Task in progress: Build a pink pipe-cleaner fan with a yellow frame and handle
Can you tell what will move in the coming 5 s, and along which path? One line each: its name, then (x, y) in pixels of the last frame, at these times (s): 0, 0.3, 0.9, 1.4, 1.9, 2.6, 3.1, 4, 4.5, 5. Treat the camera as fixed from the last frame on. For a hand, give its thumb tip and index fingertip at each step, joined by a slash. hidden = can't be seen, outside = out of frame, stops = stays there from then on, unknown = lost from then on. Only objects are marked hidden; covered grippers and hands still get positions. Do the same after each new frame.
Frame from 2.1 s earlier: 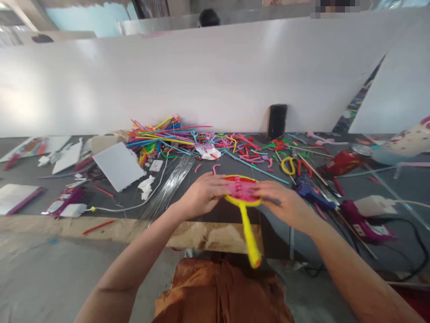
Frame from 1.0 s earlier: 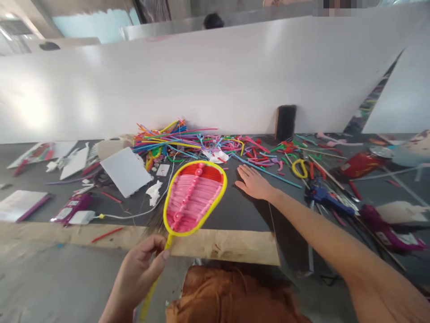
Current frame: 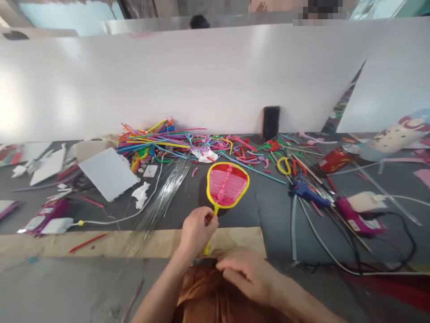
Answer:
pink pipe-cleaner fan with yellow frame: (226, 189) (229, 189) (229, 187) (227, 185) (229, 188) (230, 197) (233, 200) (235, 196) (237, 183) (232, 184)
short pink pipe-cleaner piece: (214, 173) (214, 173) (214, 173) (214, 173) (214, 173) (214, 173) (214, 173) (214, 173) (192, 178) (239, 243)
left hand: (212, 216)/(212, 222) (222, 214)/(222, 216) (211, 189)/(212, 177) (224, 209)/(221, 190) (223, 209)/(224, 191) (223, 204)/(224, 192) (220, 201)/(219, 188) (210, 175)/(209, 179) (189, 167)/(190, 171) (233, 223)/(237, 225)
right hand: (223, 275)/(213, 278) (276, 229)/(267, 228) (242, 220)/(237, 205) (224, 214)/(225, 196) (240, 204)/(240, 189) (233, 187)/(231, 175) (224, 189)/(226, 176) (247, 222)/(249, 231) (243, 207)/(245, 214) (239, 217)/(238, 224)

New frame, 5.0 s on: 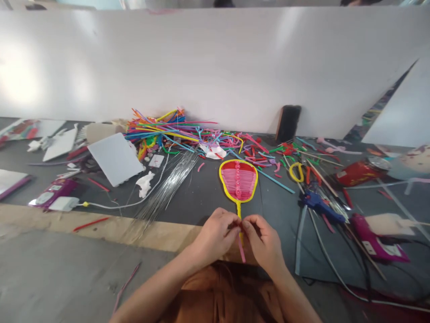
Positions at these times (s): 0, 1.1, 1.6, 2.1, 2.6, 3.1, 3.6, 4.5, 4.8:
short pink pipe-cleaner piece: (241, 249) (267, 236) (264, 237) (260, 232) (270, 232) (266, 231) hidden hidden hidden
right hand: (243, 221)/(241, 228) (275, 215)/(273, 224) (267, 218)/(265, 224) (272, 215)/(270, 219) (277, 217)/(277, 217) (264, 213)/(259, 213) (249, 204)/(236, 191) (250, 197)/(238, 183) (250, 196)/(237, 184)

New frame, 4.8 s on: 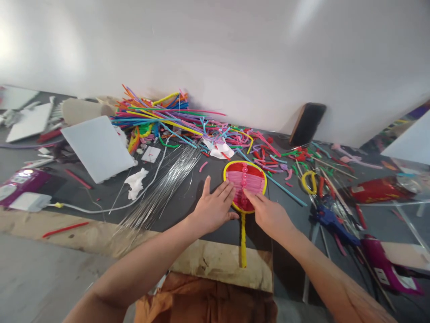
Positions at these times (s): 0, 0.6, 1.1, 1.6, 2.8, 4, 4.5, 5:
right hand: (257, 206)/(243, 190) (257, 196)/(243, 181) (255, 180)/(244, 167) (267, 173)/(260, 162) (306, 231)/(294, 215) unknown

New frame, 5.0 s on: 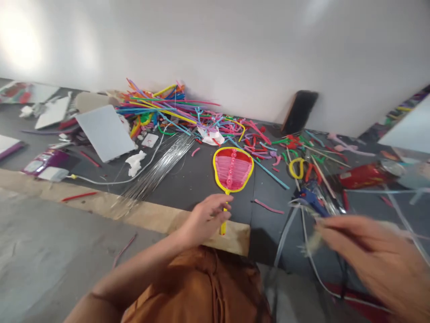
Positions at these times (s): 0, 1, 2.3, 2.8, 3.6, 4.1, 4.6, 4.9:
pink pipe-cleaner fan with yellow frame: (232, 173) (232, 175) (232, 168) (233, 168) (231, 166) (229, 163) (220, 157) (227, 158)
pale tassel with cord loop: (314, 240) (212, 255) (223, 245) (229, 238) (233, 247) (241, 231) hidden hidden
left hand: (227, 212)/(231, 201) (214, 237)/(218, 241) (234, 220)/(228, 222) (238, 221)/(232, 224) (251, 223)/(244, 214) (254, 224)/(247, 216) (252, 223)/(247, 215) (253, 228)/(248, 220)
right hand: (299, 231)/(300, 227) (226, 236)/(226, 232) (235, 225)/(232, 219) (240, 218)/(235, 218) (242, 228)/(239, 227) (244, 232)/(240, 232) (250, 232)/(244, 230) (252, 227)/(248, 229)

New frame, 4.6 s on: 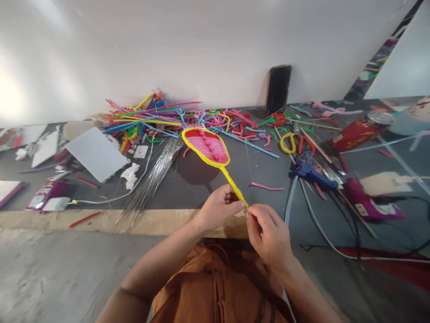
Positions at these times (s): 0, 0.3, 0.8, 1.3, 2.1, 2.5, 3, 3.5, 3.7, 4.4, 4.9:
pink pipe-cleaner fan with yellow frame: (209, 151) (215, 150) (215, 160) (214, 162) (211, 162) (211, 162) (209, 162) stops
pale tassel with cord loop: hidden hidden hidden (242, 214) (241, 213) (238, 214) (236, 216) (244, 212) (241, 210) (232, 217) (229, 219)
left hand: (249, 204)/(244, 199) (250, 209)/(245, 203) (247, 207)/(241, 202) (240, 212)/(237, 207) (241, 211)/(233, 206) (237, 210)/(230, 206) (238, 207)/(232, 205) (235, 212)/(235, 202) (233, 224)/(233, 195) (233, 216)/(230, 204) (226, 215)/(221, 218)
right hand: (250, 214)/(243, 213) (251, 208)/(248, 212) (247, 210)/(244, 211) (244, 211)/(242, 214) (240, 213)/(237, 214) (243, 214)/(237, 214) (241, 216)/(240, 223) (251, 207)/(248, 214) (246, 207)/(244, 214) (233, 217)/(231, 220) (231, 219)/(231, 226)

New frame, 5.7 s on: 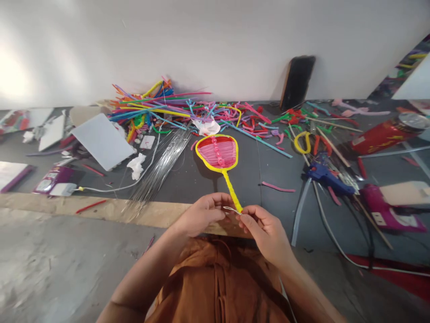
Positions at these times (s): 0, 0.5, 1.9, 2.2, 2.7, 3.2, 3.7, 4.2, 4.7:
pale tassel with cord loop: (232, 211) (233, 210) (244, 208) (238, 204) (235, 202) (238, 200) (238, 200) hidden hidden
blue hot glue gun: (327, 176) (327, 176) (327, 176) (327, 176) (327, 176) (327, 176) (327, 175) (348, 178) (332, 175)
left hand: (233, 217)/(237, 206) (238, 223)/(241, 205) (236, 205)/(230, 208) (229, 209)/(220, 211) (224, 205)/(218, 208) (224, 204)/(217, 207) (226, 206)/(217, 211) (301, 211)/(307, 195) (278, 173)/(280, 177)
right hand: (240, 215)/(239, 221) (244, 215)/(241, 221) (257, 207)/(251, 206) (306, 146)/(306, 145) (302, 136)/(312, 139) unknown

